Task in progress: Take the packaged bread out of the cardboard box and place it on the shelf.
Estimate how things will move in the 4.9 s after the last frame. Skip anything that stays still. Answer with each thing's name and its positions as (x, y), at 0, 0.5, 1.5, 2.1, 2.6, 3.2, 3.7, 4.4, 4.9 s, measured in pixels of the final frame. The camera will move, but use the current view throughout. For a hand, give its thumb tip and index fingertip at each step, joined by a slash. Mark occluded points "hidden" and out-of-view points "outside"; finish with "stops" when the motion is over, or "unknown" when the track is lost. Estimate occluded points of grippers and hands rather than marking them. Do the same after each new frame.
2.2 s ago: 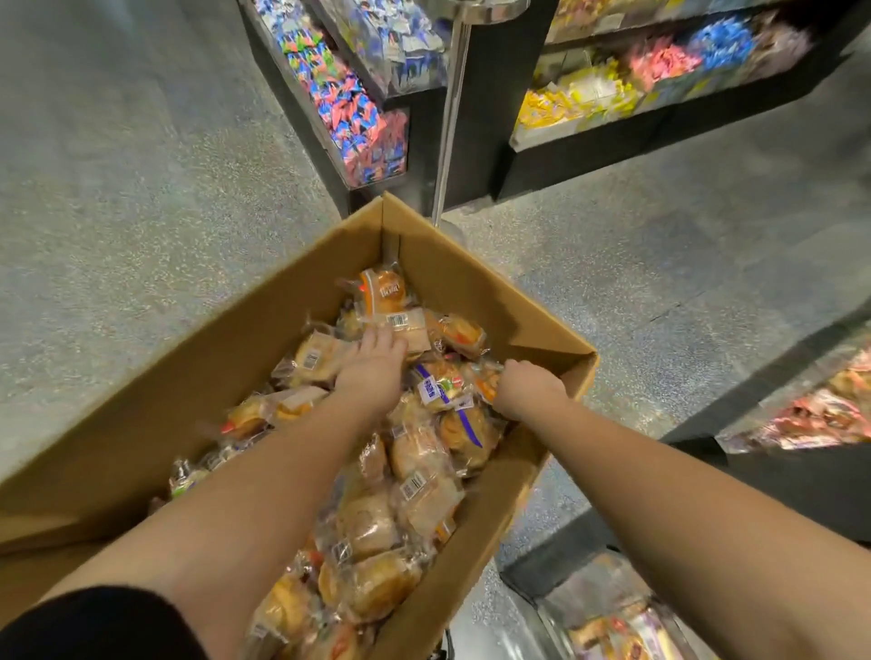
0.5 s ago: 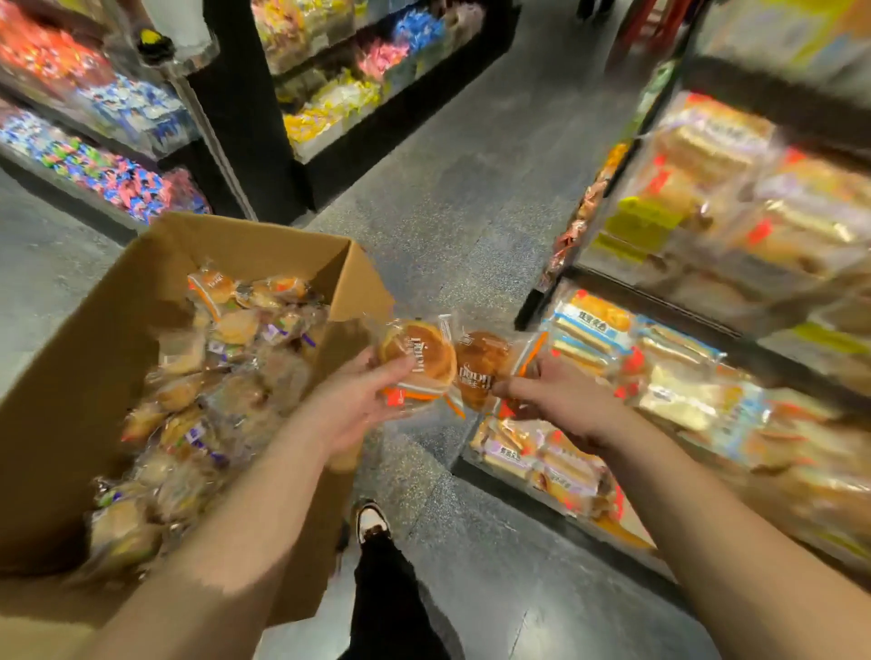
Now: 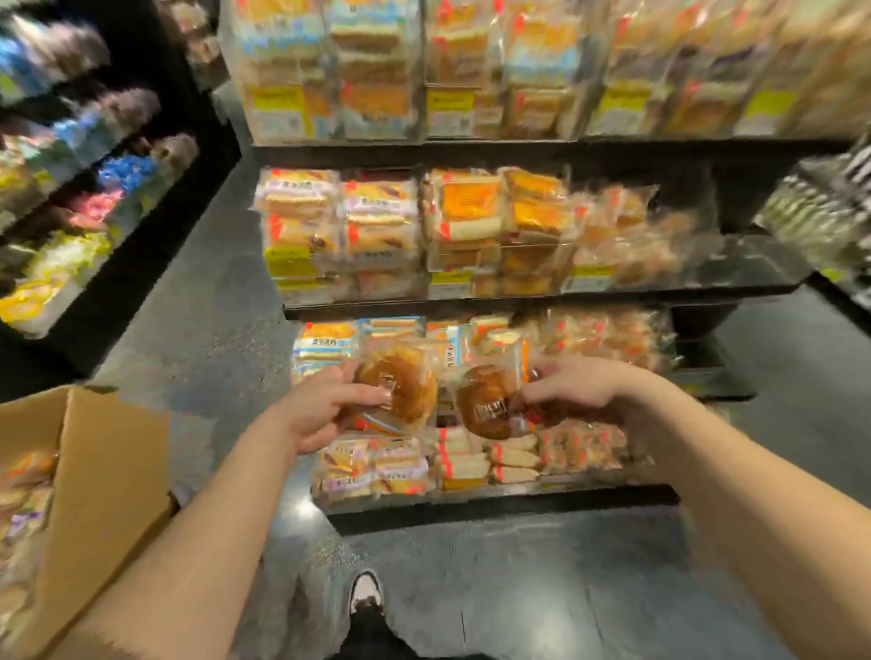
round bread in clear orange-striped wrapper: (396, 386) (573, 302) (632, 210) (628, 199) (610, 228) (612, 226) (611, 233) hidden hidden
round bread in clear orange-striped wrapper: (491, 397) (616, 314) (673, 203) (692, 184) (659, 204) (634, 221) (637, 220) hidden hidden
left hand: (400, 417)/(402, 377) (566, 325)/(576, 304) (633, 216)/(624, 216) (630, 203)/(626, 182) (600, 232)/(603, 220) (615, 233)/(607, 206) (616, 233)/(612, 218) (535, 243)/(529, 242) (258, 526)/(248, 536)
right hand: (503, 406)/(507, 400) (639, 279)/(614, 300) (678, 206)/(672, 204) (692, 190)/(681, 175) (665, 208)/(647, 188) (636, 221)/(617, 207) (637, 218)/(620, 199) (589, 224)/(578, 218) (366, 441)/(365, 430)

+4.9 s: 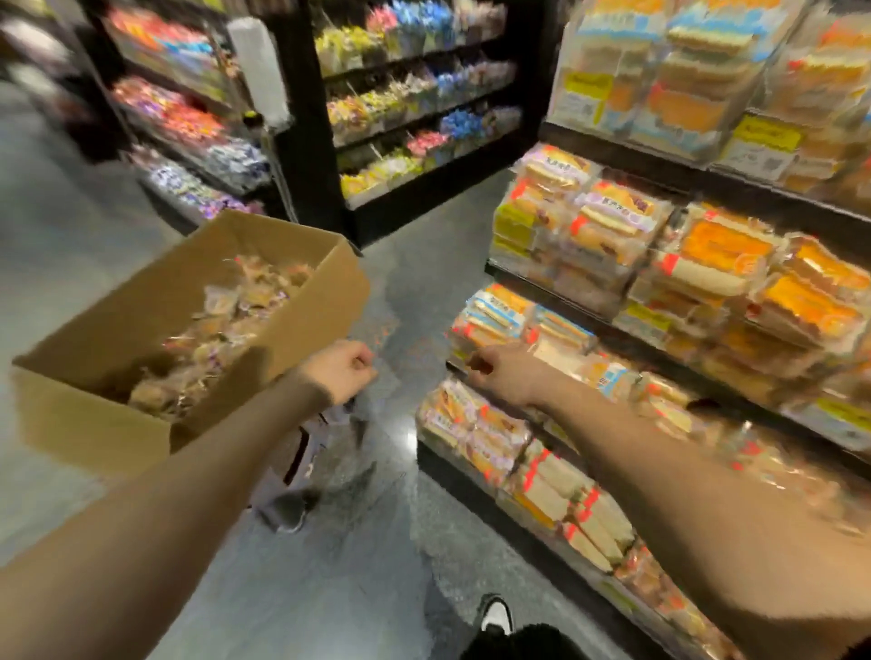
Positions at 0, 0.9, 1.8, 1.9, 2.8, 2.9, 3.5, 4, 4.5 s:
round bread in clear orange-striped wrapper: hidden (219, 221) (240, 249) (243, 250) (232, 256) (219, 250) (221, 240) (214, 295) (386, 336)
round bread in clear orange-striped wrapper: hidden (265, 232) (281, 258) (283, 259) (265, 255) (258, 248) (259, 236) (264, 306) (420, 360)
left hand: (369, 370)/(361, 373) (219, 291)/(222, 299) (239, 257)/(236, 250) (240, 253)/(238, 250) (239, 271)/(237, 275) (229, 267)/(229, 273) (225, 269)/(220, 267) (215, 310)/(229, 317) (375, 343)/(393, 347)
right hand: (468, 375)/(475, 371) (287, 285)/(292, 286) (292, 274)/(303, 257) (290, 274)/(303, 257) (278, 265)/(287, 260) (272, 258)/(282, 254) (278, 251)/(278, 248) (291, 309)/(294, 307) (440, 350)/(445, 352)

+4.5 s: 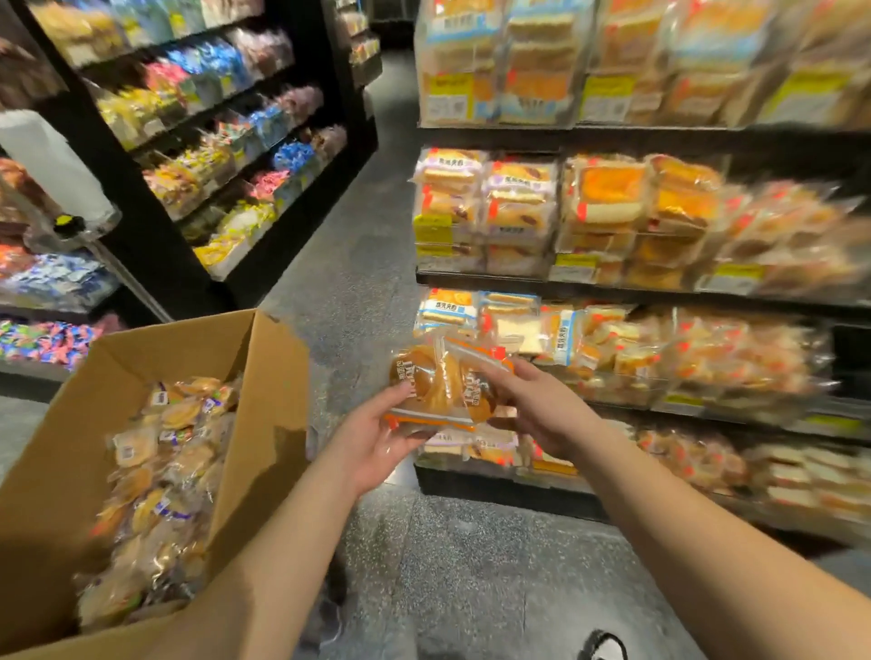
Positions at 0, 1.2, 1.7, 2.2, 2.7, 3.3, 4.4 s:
round bread in clear orange-striped wrapper: (427, 380) outside (866, 174) (862, 203) (847, 220) (836, 221) (843, 219)
round bread in clear orange-striped wrapper: (475, 385) outside outside outside outside outside (868, 176)
left hand: (414, 392)/(424, 388) outside/(863, 258) outside/(841, 170) (861, 215)/(849, 185) (833, 236)/(821, 220) (839, 227)/(814, 221) (838, 227)/(815, 222)
right hand: (477, 368)/(474, 368) outside outside outside outside outside (860, 231)/(848, 187)

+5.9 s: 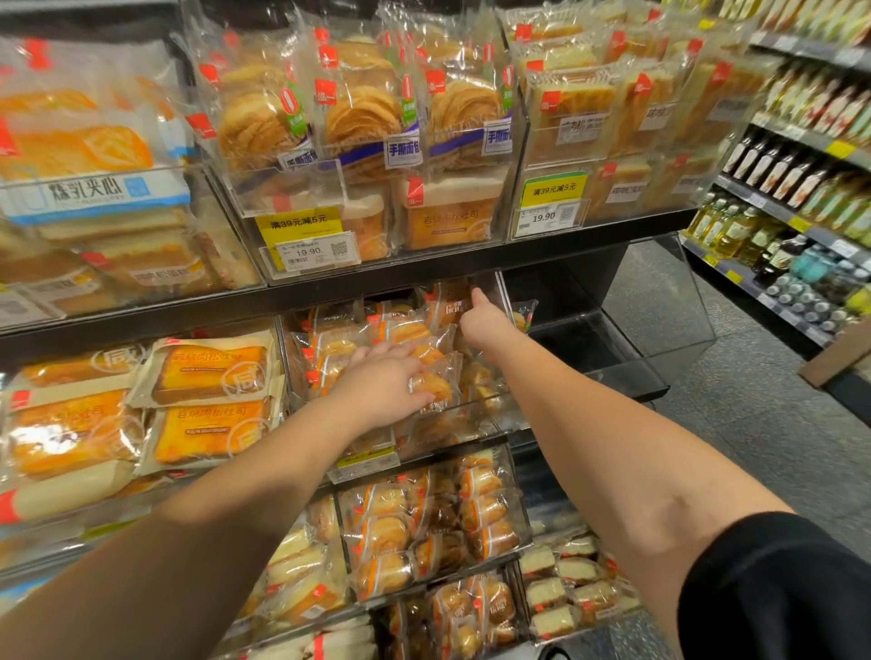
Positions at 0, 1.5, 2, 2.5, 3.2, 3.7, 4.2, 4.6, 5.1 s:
left hand: (437, 390)/(430, 364) outside unknown
right hand: (471, 317)/(478, 285) outside outside unknown

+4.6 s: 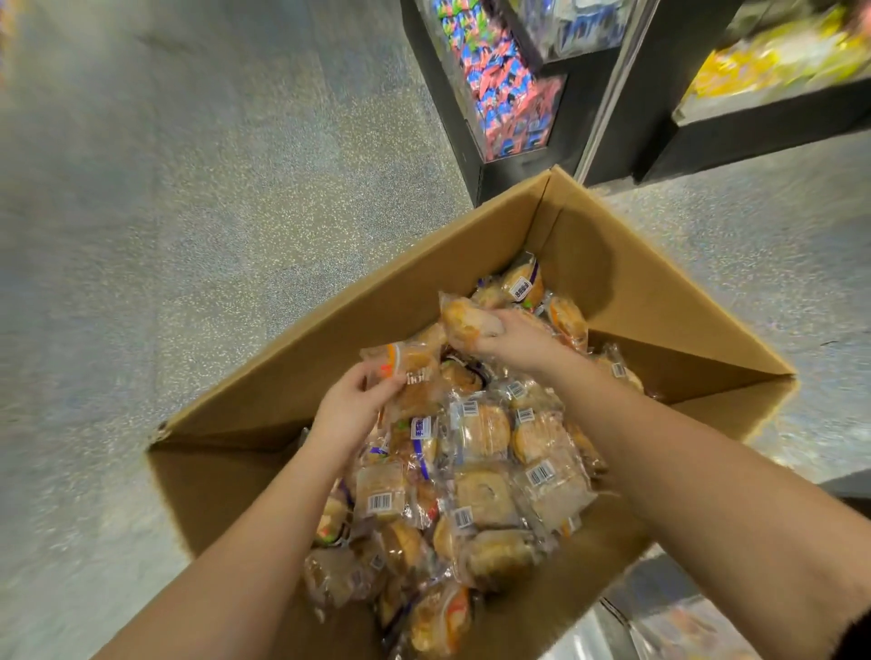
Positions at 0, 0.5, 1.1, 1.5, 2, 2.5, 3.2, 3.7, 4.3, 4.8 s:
round bread in clear orange-striped wrapper: (406, 373) (332, 561) hidden hidden hidden hidden hidden hidden hidden hidden
round bread in clear orange-striped wrapper: (467, 323) (502, 587) hidden hidden hidden hidden hidden hidden hidden hidden
left hand: (404, 369)/(396, 365) (288, 556)/(334, 525) unknown
right hand: (469, 348)/(481, 321) (519, 651)/(481, 581) unknown

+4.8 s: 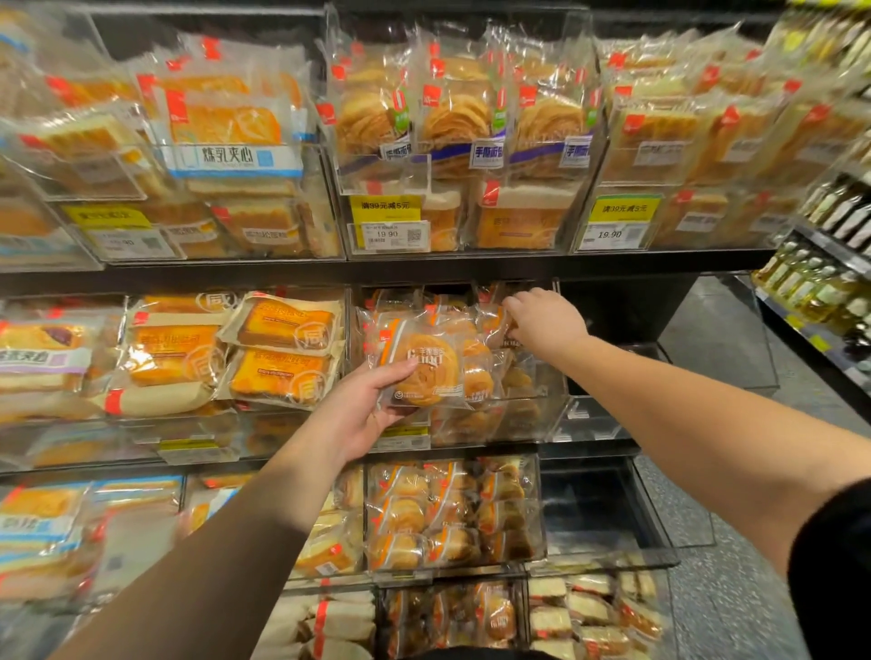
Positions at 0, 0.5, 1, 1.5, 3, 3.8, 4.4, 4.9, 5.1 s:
round bread in clear orange-striped wrapper: (422, 367) (432, 363) (503, 350) (577, 325) (518, 343) hidden hidden hidden hidden
left hand: (419, 363)/(423, 357) (425, 359)/(430, 357) (505, 349)/(501, 324) (502, 378)/(485, 332) (510, 390)/(503, 328) (302, 475)/(284, 446) outside unknown
right hand: (514, 329)/(508, 303) (520, 329)/(498, 301) (510, 332)/(494, 306) (559, 316)/(581, 307) (549, 348)/(527, 325) (443, 401)/(443, 383) outside outside outside

